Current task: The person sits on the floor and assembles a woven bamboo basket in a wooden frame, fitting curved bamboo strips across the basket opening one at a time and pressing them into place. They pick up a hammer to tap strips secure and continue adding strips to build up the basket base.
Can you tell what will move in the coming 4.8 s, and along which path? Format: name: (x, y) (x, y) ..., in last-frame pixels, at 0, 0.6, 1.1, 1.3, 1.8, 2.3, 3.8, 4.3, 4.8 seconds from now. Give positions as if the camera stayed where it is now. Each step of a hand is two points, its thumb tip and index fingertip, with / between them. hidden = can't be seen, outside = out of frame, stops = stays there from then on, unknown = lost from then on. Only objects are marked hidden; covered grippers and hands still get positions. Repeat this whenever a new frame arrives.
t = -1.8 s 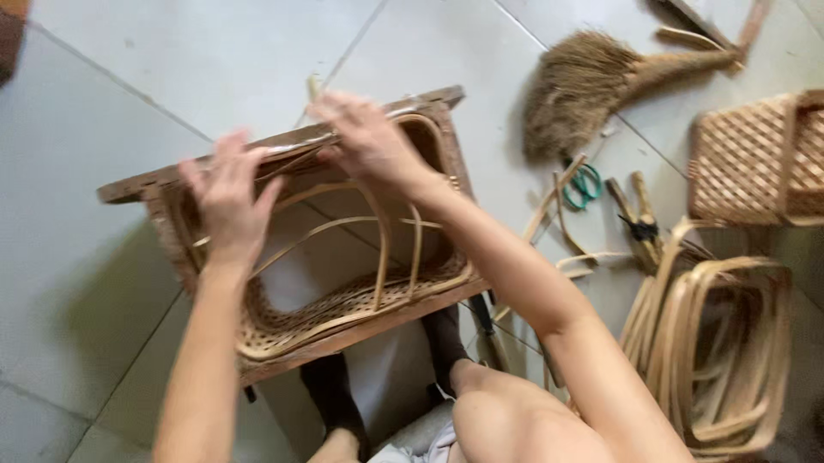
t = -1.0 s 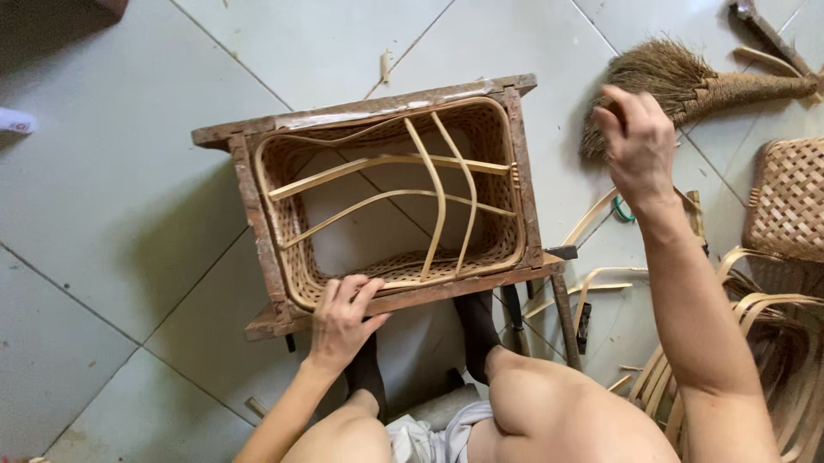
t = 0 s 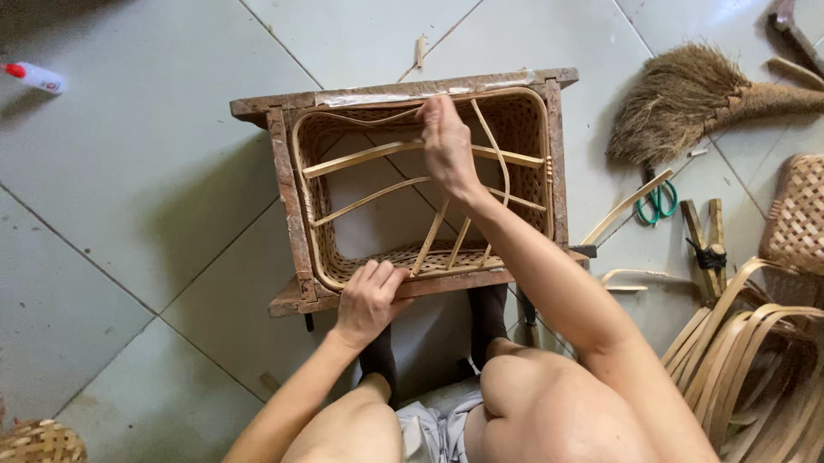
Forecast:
wooden frame with woven bamboo basket: (418, 193) (417, 195) (421, 196) (419, 196) (421, 198) (420, 198) (401, 213) (420, 199) (431, 191)
hammer with wooden handle: (582, 255) (582, 255) (582, 255) (582, 255) (582, 255) (582, 255) (566, 291) (596, 243) (389, 267)
short curved bamboo strip: (439, 219) (448, 211) (440, 215) (442, 195) stops
left hand: (409, 299)/(404, 269) (376, 127)/(374, 105) (372, 126)/(372, 108) (353, 130)/(354, 110) (352, 133)/(355, 115) (355, 131)/(356, 117) (337, 150)/(329, 135) (358, 137)/(345, 119) (369, 130)/(356, 115)
right hand: (432, 97)/(421, 112) (423, 135)/(426, 125) (421, 137)/(422, 117) (381, 129)/(379, 75) (390, 120)/(366, 77) (384, 124)/(366, 80) (558, 298)/(574, 285) (588, 266)/(586, 234) (426, 293)/(400, 258)

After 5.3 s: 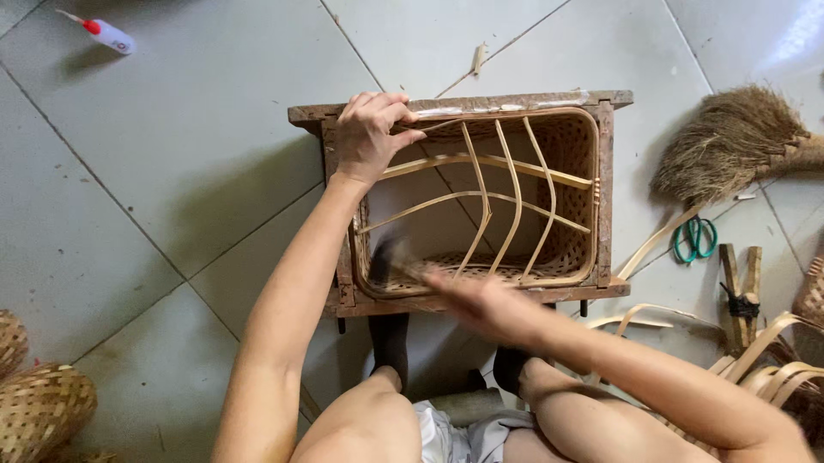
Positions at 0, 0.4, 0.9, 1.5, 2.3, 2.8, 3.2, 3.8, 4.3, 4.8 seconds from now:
wooden frame with woven bamboo basket: (470, 203) (470, 202) (472, 203) (467, 209) (457, 213) (452, 213) (454, 212) (453, 212) (460, 211) (464, 208)
hammer with wooden handle: (412, 268) (386, 243) (382, 231) (540, 136) (626, 170) (614, 321) (582, 326) (636, 270) (642, 208) (574, 150)
left hand: (418, 136)/(407, 123) (419, 135)/(407, 122) (420, 136)/(408, 120) (417, 141)/(408, 123) (409, 141)/(398, 126) (410, 140)/(398, 124) (409, 138)/(397, 124) (409, 139)/(396, 125) (414, 138)/(401, 123) (382, 124)/(367, 88)
right hand: (454, 302)/(433, 258) (456, 264)/(410, 241) (454, 252)/(400, 230) (547, 198)/(564, 147) (618, 225)/(644, 182) (621, 359)/(635, 332) (607, 364)/(611, 337) (624, 308)/(648, 280) (631, 252)/(654, 214) (580, 211)/(594, 156)

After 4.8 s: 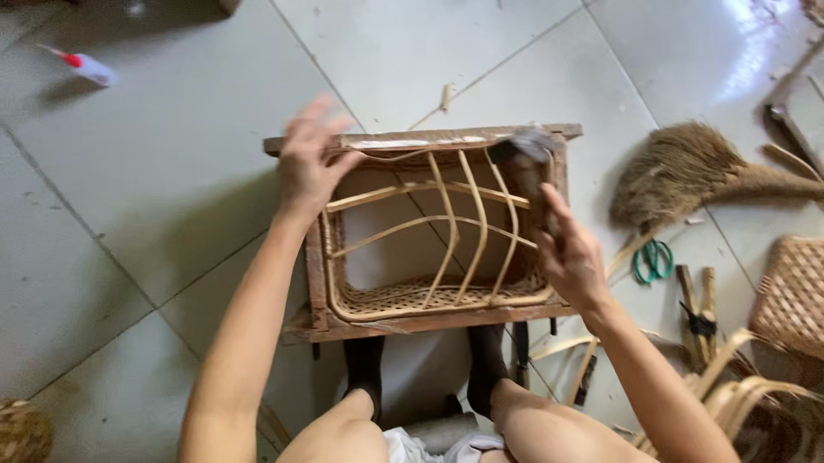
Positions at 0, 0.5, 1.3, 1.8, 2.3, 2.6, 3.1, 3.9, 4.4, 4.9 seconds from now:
wooden frame with woven bamboo basket: (435, 234) (444, 229) (441, 229) (440, 229) (446, 221) (447, 220) (447, 223) (428, 239) (437, 233) (436, 237)
hammer with wooden handle: (532, 180) (356, 149) (515, 132) (603, 245) (592, 261) stops
long wide bamboo strip: (429, 185) (429, 185) (429, 185) (429, 185) (429, 185) (429, 185) (429, 185) (439, 189) (531, 206) (634, 225)
long thin bamboo strip: (431, 219) (431, 219) (431, 219) (431, 219) (431, 219) (439, 211) (437, 220) (463, 230) stops
left hand: (356, 155)/(341, 122) (336, 210)/(311, 183) (324, 211)/(310, 183) (335, 274)/(299, 218) (343, 259)/(306, 233) (342, 254)/(308, 232) (342, 259)/(308, 236) (331, 276)/(297, 252) (359, 241)/(327, 197) (409, 175)/(403, 141)
right hand: (542, 236)/(551, 185) (408, 194)/(387, 153) (532, 183)/(538, 166) (588, 259)/(606, 253) (394, 247)/(384, 220) (348, 261)/(360, 242) (350, 268)/(356, 252) (305, 232)/(326, 228) (762, 77)/(724, 92) (391, 237)/(377, 224)

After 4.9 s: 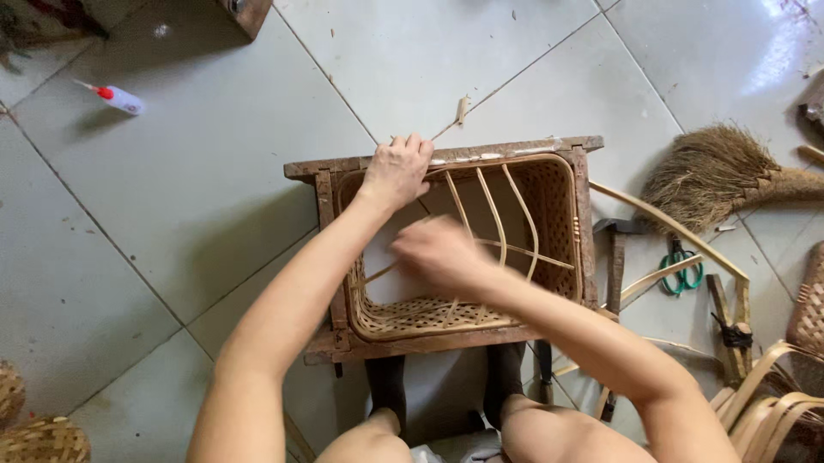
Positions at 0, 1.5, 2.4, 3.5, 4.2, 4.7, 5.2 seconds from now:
wooden frame with woven bamboo basket: (455, 247) (452, 258) (423, 266) (447, 255) (457, 251) (456, 250) (450, 247)
long thin bamboo strip: (487, 242) (469, 250) (435, 254) stops
short curved bamboo strip: hidden hidden hidden (493, 286) (454, 269) (443, 271) (439, 248)
left hand: (425, 185)/(419, 151) (431, 196)/(411, 167) (375, 193)/(374, 188) (396, 179)/(392, 174) (406, 177)/(402, 170) (402, 175)/(399, 170) (349, 245)/(310, 205)
right hand: (409, 249)/(395, 236) (342, 268)/(360, 260) (478, 198)/(472, 174) (536, 184)/(546, 161) (432, 193)/(439, 192) (427, 197)/(429, 187) (449, 236)/(441, 221)

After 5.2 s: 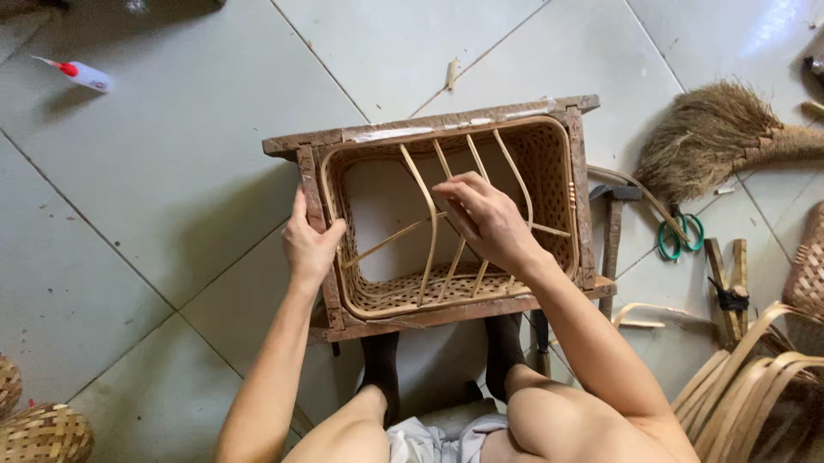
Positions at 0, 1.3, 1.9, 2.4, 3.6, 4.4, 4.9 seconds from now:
wooden frame with woven bamboo basket: (445, 219) (413, 221) (371, 206) (393, 191) (408, 238) stops
long wide bamboo strip: (637, 186) (637, 186) (637, 186) (633, 99) (387, 196) (358, 200) (343, 212)
left hand: (342, 219)/(300, 181) (269, 254)/(254, 235) (220, 155)/(209, 140) (477, 290)/(489, 272) (464, 296)/(461, 272) (453, 288)/(459, 289) (447, 262)/(454, 263)
right hand: (444, 206)/(435, 190) (604, 204)/(611, 175) (536, 192)/(543, 165) (645, 106)/(642, 100) (391, 213)/(375, 184) (373, 219)/(344, 184) (362, 221)/(363, 218)

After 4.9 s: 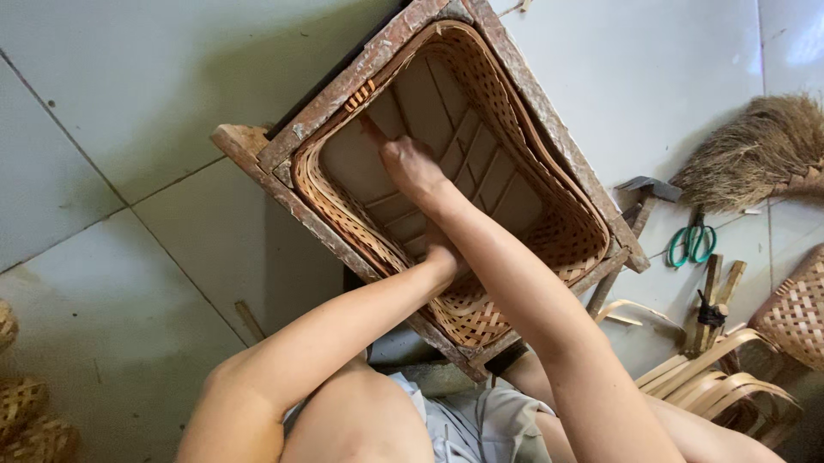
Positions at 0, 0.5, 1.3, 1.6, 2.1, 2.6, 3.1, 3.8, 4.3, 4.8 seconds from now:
wooden frame with woven bamboo basket: (448, 183) (448, 183) (448, 183) (448, 183) (431, 203) (430, 184) (441, 170) (448, 162) (454, 161) (459, 159)
hammer with wooden handle: (640, 219) (640, 219) (640, 219) (640, 219) (640, 219) (640, 219) (640, 219) (642, 226) (609, 107) (544, 71)
long wide bamboo strip: (380, 138) (374, 140) (407, 171) (503, 139) stops
left hand: (465, 218)/(471, 219) (464, 215)/(468, 217) (485, 239)/(484, 248) (342, 4)/outside (297, 68)/(306, 90) (223, 129)/(222, 99) (278, 151)/(283, 127) (430, 85)/(433, 29) (435, 88)/(433, 31) (405, 69)/(397, 20)
right hand: (385, 150)/(386, 145) (374, 152)/(375, 148) (409, 168)/(391, 145) (601, 297)/(602, 293) (530, 276)/(527, 266) (606, 225)/(620, 200) (573, 211)/(585, 187) (617, 231)/(646, 223) (590, 162)/(614, 109) (534, 136)/(554, 71)

